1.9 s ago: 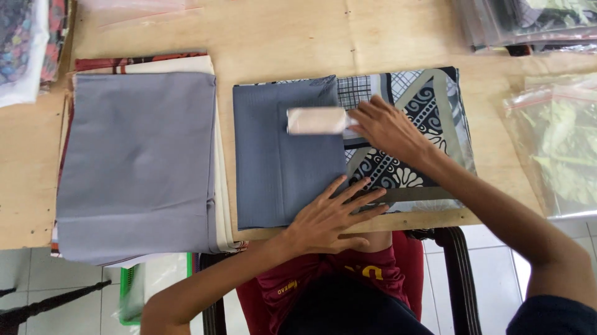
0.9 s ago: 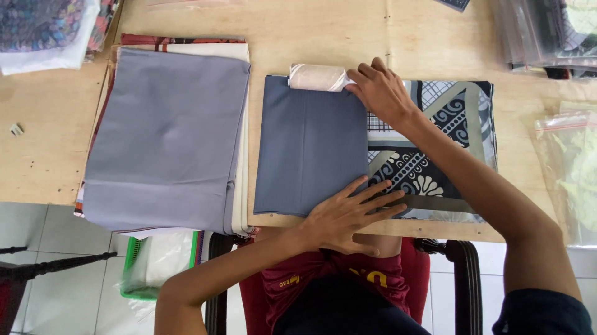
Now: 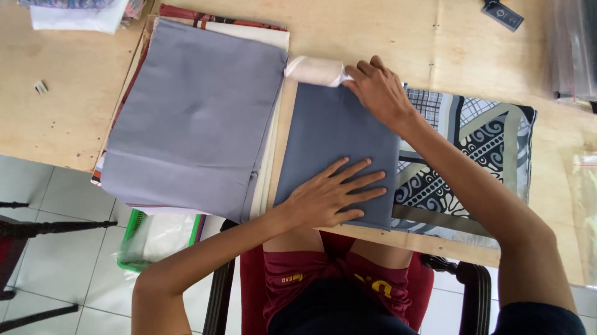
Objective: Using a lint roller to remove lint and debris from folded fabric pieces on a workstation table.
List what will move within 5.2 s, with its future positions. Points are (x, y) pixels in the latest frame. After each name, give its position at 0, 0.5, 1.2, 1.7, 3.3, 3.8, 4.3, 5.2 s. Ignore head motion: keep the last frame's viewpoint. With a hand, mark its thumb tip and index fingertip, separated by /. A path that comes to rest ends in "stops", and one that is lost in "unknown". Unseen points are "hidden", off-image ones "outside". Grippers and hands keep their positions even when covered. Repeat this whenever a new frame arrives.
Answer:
lint roller with white handle: (325, 73) (326, 101) (330, 218) (392, 132) (459, 115) (326, 133) (321, 108) (334, 79)
left hand: (363, 214)/(386, 190) (332, 72)/(333, 89) (340, 94)/(342, 93) (389, 252)/(416, 214) unknown
right hand: (347, 83)/(349, 71) (350, 109)/(351, 98) (366, 219)/(361, 216) (421, 140)/(417, 131) (473, 140)/(475, 135) (356, 138)/(354, 131) (343, 122)/(349, 121) (359, 92)/(358, 84)

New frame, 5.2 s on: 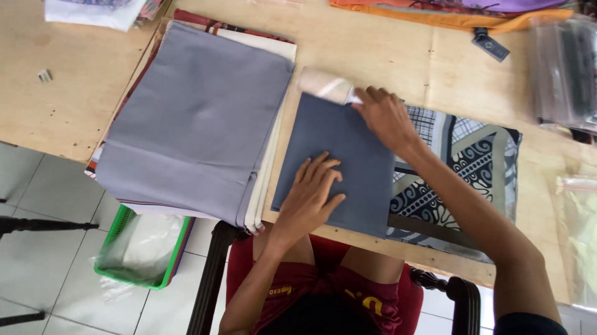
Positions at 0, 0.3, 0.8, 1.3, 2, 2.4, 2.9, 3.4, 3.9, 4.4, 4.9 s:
lint roller with white handle: (333, 89) (321, 116) (328, 111) (311, 199) (342, 206) (378, 207) (388, 123) (390, 86) (362, 104) (388, 103) (394, 114)
left hand: (344, 195)/(341, 183) (348, 192)/(347, 169) (320, 190)/(319, 160) (333, 122)/(332, 118) (355, 125)/(355, 118) (367, 116)/(365, 104) (385, 261)/(416, 227) (387, 266)/(416, 224) (343, 114)/(335, 83) (343, 117)/(335, 86) (360, 136)/(362, 104)
right hand: (356, 103)/(355, 96) (348, 122)/(344, 114) (354, 126)/(355, 116) (352, 206)/(341, 198) (373, 220)/(371, 208) (412, 221)/(408, 208) (415, 131)/(410, 125) (413, 100)/(414, 92) (373, 140)/(374, 129) (389, 134)/(387, 129) (405, 144)/(411, 134)

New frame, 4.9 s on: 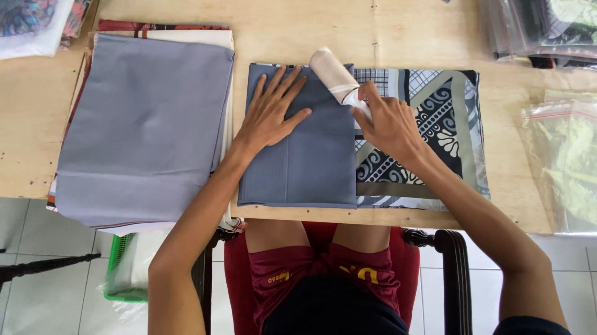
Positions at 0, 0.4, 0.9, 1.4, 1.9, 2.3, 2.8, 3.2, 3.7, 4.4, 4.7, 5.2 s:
lint roller with white handle: (340, 82) (369, 81) (356, 83) (409, 110) (372, 186) (422, 188) (555, 163) (529, 145) (534, 147) outside outside outside
black and gray patterned fabric with plain blue-gray side: (362, 138) (362, 138) (362, 138) (362, 138) (362, 138) (362, 138) (362, 138) (363, 136) (356, 138) (395, 146) (396, 145) (408, 138)
left hand: (312, 111)/(307, 79) (354, 190)/(367, 149) (363, 238)/(378, 186) (358, 241)/(380, 190) (354, 196)/(354, 157) (354, 194)/(353, 156) (373, 159)/(375, 122) (328, 77)/(328, 51) (340, 75)/(355, 73) (397, 84)/(408, 73) (490, 96)/(457, 71) (523, 68)/(530, 62)
right hand: (357, 110)/(360, 99) (397, 107)/(398, 90) (385, 96)/(382, 87) (434, 131)/(432, 120) (378, 244)/(365, 226) (413, 237)/(402, 230) (525, 212)/(504, 202) (474, 187)/(486, 180) (480, 195)/(489, 181) (542, 203)/(554, 190) (541, 202)/(547, 200) (555, 208)/(578, 212)

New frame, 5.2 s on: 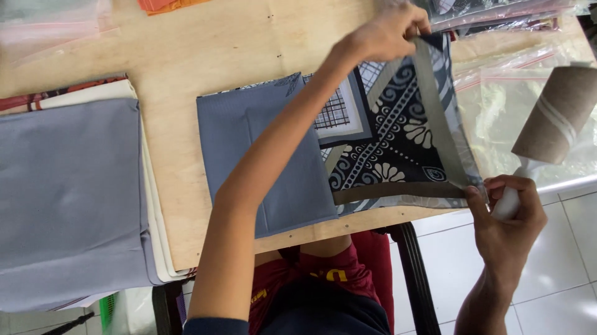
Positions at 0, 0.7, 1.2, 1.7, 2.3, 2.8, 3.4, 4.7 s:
lint roller with white handle: (546, 132) (258, 137) (176, 187) (153, 198) (159, 202) (303, 101) (225, 107) (310, 140)
black and gray patterned fabric with plain blue-gray side: (331, 144) (260, 157) (267, 156) (263, 156) (262, 156) (253, 160) stops
left hand: (421, 50)/(426, 43) (231, 67)/(230, 66) (184, 116)/(200, 113) (187, 102)/(198, 102) (201, 103)/(198, 102) (256, 197)/(256, 175) (284, 253)/(292, 208) (324, 259)/(340, 206)
right hand: (471, 187)/(489, 189) (288, 218)/(278, 218) (229, 224)/(216, 232) (216, 227)/(198, 237) (207, 240)/(201, 245) (332, 145)/(337, 118) (255, 103)/(245, 94) (342, 135)/(333, 123)

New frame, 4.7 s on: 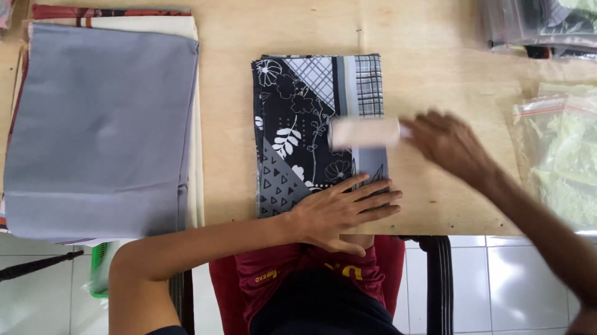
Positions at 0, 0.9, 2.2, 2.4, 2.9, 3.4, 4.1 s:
lint roller with white handle: (371, 132) (337, 70) (392, 122) (377, 165) (392, 230) (317, 218) (369, 212)
left hand: (366, 257)/(399, 208) (321, 90)/(318, 57) (387, 95)/(399, 69) (386, 93)/(399, 69) (361, 91)/(370, 64) (306, 181)/(305, 152) (321, 184)/(316, 155)
right hand: (409, 134)/(402, 120) (353, 116)/(340, 117) (417, 137)/(421, 128) (407, 177)/(404, 164) (395, 264)/(391, 270) (316, 249)/(311, 259) (373, 251)/(360, 253)

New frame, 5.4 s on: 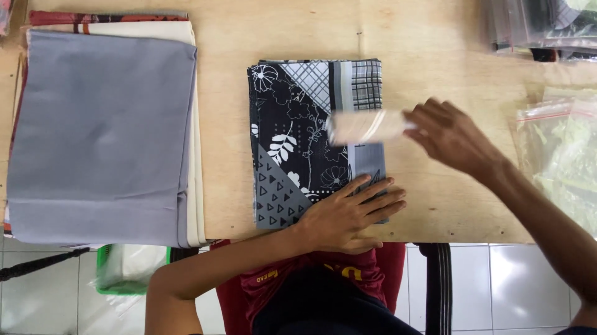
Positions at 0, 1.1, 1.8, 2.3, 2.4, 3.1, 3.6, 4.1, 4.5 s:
lint roller with white handle: (375, 126) (320, 114) (317, 246) (385, 157) (380, 139) (387, 69) (374, 141) (399, 195) (374, 230)
left hand: (384, 248)/(406, 202) (280, 54)/(288, 75) (297, 74)/(297, 79) (388, 248)/(412, 204) (384, 255)/(408, 212) (389, 248)/(414, 203) (365, 95)/(370, 90) (377, 113)/(381, 90) (381, 124)/(392, 95)
right hand: (406, 133)/(403, 118) (350, 129)/(351, 117) (350, 256)/(343, 239) (416, 170)/(414, 154) (409, 150)/(409, 134) (410, 86)/(415, 82) (404, 153)/(404, 141) (431, 213)/(430, 198) (405, 245)/(403, 229)

